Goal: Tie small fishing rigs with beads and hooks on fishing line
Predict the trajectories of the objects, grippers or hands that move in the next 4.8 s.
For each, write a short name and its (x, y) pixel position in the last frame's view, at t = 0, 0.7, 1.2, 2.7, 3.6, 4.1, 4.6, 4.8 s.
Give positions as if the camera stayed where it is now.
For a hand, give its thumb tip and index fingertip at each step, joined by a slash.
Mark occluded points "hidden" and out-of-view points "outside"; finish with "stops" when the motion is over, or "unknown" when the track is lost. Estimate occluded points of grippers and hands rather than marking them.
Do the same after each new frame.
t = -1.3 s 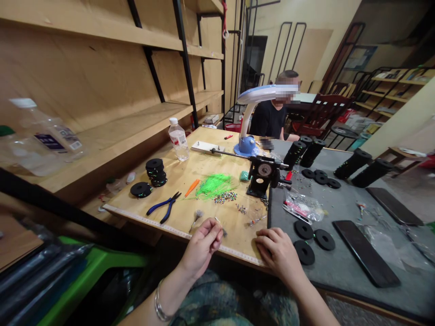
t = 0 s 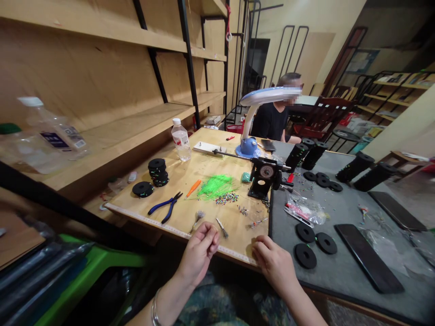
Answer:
grey bundle of line stoppers on a wire stem: (199, 216) (199, 216) (199, 216) (199, 216) (199, 215) (226, 265) (230, 269) (232, 272)
thin fishing line rig: (236, 237) (246, 248) (235, 264) (225, 264) (233, 259) (234, 268) (237, 270) (237, 271)
left hand: (219, 228)/(215, 236) (226, 247)/(227, 254) (236, 263)/(236, 273) (221, 263)/(225, 269) (198, 220)/(198, 210) (230, 275)/(226, 276) (235, 278)/(230, 278) (237, 278)/(232, 279)
right hand: (257, 247)/(253, 251) (270, 261)/(265, 251) (233, 274)/(231, 261) (225, 274)/(229, 240) (233, 258)/(233, 269) (236, 268)/(236, 278) stops

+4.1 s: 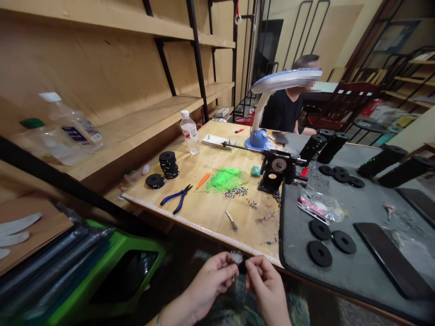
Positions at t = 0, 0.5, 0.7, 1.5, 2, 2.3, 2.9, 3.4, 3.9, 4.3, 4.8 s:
grey bundle of line stoppers on a wire stem: (236, 258) (240, 262) (242, 265) (230, 261) (230, 259) (230, 262) (228, 260) (230, 262) (233, 267) stops
left hand: (240, 268)/(237, 268) (245, 271)/(240, 271) (248, 271)/(242, 272) (245, 264)/(240, 268) (244, 263)/(239, 266) (246, 263)/(240, 269) (245, 263)/(238, 266) (247, 263)/(241, 270) (249, 269)/(243, 275) (250, 273)/(246, 279) (246, 273)/(244, 275)
right hand: (247, 262)/(246, 271) (248, 263)/(247, 270) (248, 262)/(248, 271) (247, 266)/(247, 276) (246, 266)/(246, 278) (245, 265)/(247, 277) (244, 267)/(246, 281) (245, 266)/(246, 278) (246, 262)/(248, 271) (250, 257)/(250, 269) (255, 255)/(255, 266)

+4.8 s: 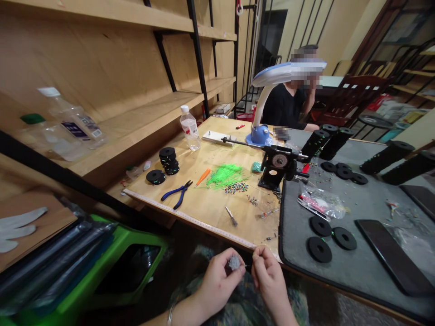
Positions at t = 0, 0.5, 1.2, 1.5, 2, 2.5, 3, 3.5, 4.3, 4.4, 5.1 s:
grey bundle of line stoppers on a wire stem: (234, 263) (228, 261) (203, 234) (206, 233) (222, 252) (213, 212) stops
thin fishing line rig: (251, 257) (244, 260) (240, 239) (241, 238) (236, 248) (248, 247) (246, 239) (275, 256) (273, 252) (269, 251) (258, 256)
left hand: (244, 267)/(243, 269) (243, 263)/(242, 268) (219, 238)/(217, 245) (222, 235)/(220, 240) (234, 253)/(235, 256) (215, 216)/(217, 215) (239, 231)/(239, 228) (278, 255)/(270, 258) (262, 257)/(256, 260) (263, 261)/(256, 265) (263, 258)/(258, 263)
right hand: (254, 250)/(254, 260) (243, 259)/(244, 264) (262, 235)/(260, 241) (265, 235)/(259, 237) (236, 266)/(232, 249) (249, 244)/(249, 251) (259, 243)/(257, 244) (284, 245)/(280, 247) (293, 255)/(288, 252) (287, 253)/(282, 252) (313, 213)/(310, 214)

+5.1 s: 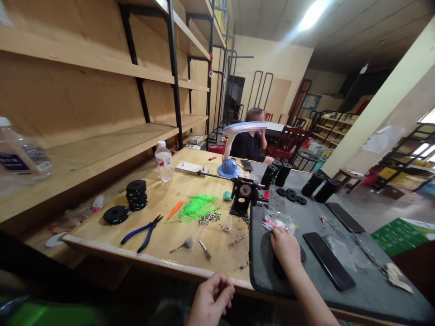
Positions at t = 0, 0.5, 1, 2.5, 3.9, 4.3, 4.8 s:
silver thread snips: (271, 228) (267, 225) (265, 258) (259, 251) (256, 244) stops
thin fishing line rig: (231, 284) (230, 277) (230, 279) (225, 283) (201, 279) (202, 275) (197, 269)
left hand: (235, 284)/(232, 293) (232, 274)/(229, 284) (231, 277)/(228, 286) (229, 279)/(224, 287) (188, 292)/(192, 294) (196, 305)/(201, 298) (193, 303)/(200, 295)
right hand: (274, 233)/(272, 234) (270, 225)/(268, 226) (266, 255)/(264, 262) (256, 253)/(261, 256) (212, 272)/(210, 278) (206, 269)/(206, 277) (202, 268)/(201, 274)

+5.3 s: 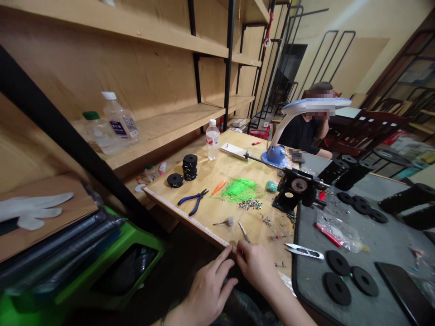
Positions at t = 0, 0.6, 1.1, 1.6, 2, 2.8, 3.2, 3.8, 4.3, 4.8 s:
thin fishing line rig: (233, 249) (238, 253) (249, 261) (256, 266) stops
left hand: (230, 279)/(236, 265) (226, 280)/(236, 250) stops
right hand: (239, 250)/(239, 256) (247, 255)/(245, 259) (265, 266)/(263, 272) (280, 277)/(276, 279) (283, 280)/(277, 281) (284, 281)/(276, 275) (282, 278)/(274, 271) (280, 275)/(277, 274) (280, 276)/(276, 279) (283, 279)/(278, 281)

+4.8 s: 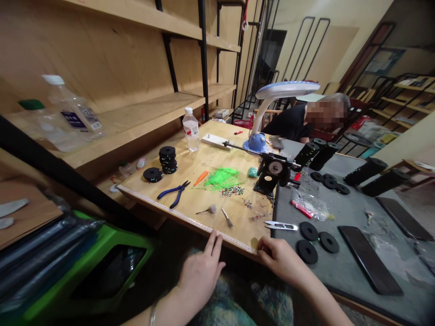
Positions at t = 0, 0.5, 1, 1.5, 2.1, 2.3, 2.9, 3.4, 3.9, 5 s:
thin fishing line rig: (240, 244) (259, 253) stops
left hand: (217, 261)/(220, 236) (260, 263)/(263, 253) (260, 256)/(261, 262) (260, 259)/(258, 266) (258, 256)/(256, 263) stops
right hand: (263, 251)/(259, 254) (259, 250)/(261, 257) (271, 260)/(265, 261) (272, 263)/(272, 267) (273, 261)/(266, 262) (268, 265)/(259, 262) (266, 259)/(260, 265) (272, 259)/(272, 268) (266, 261)/(262, 262) (269, 260)/(268, 266)

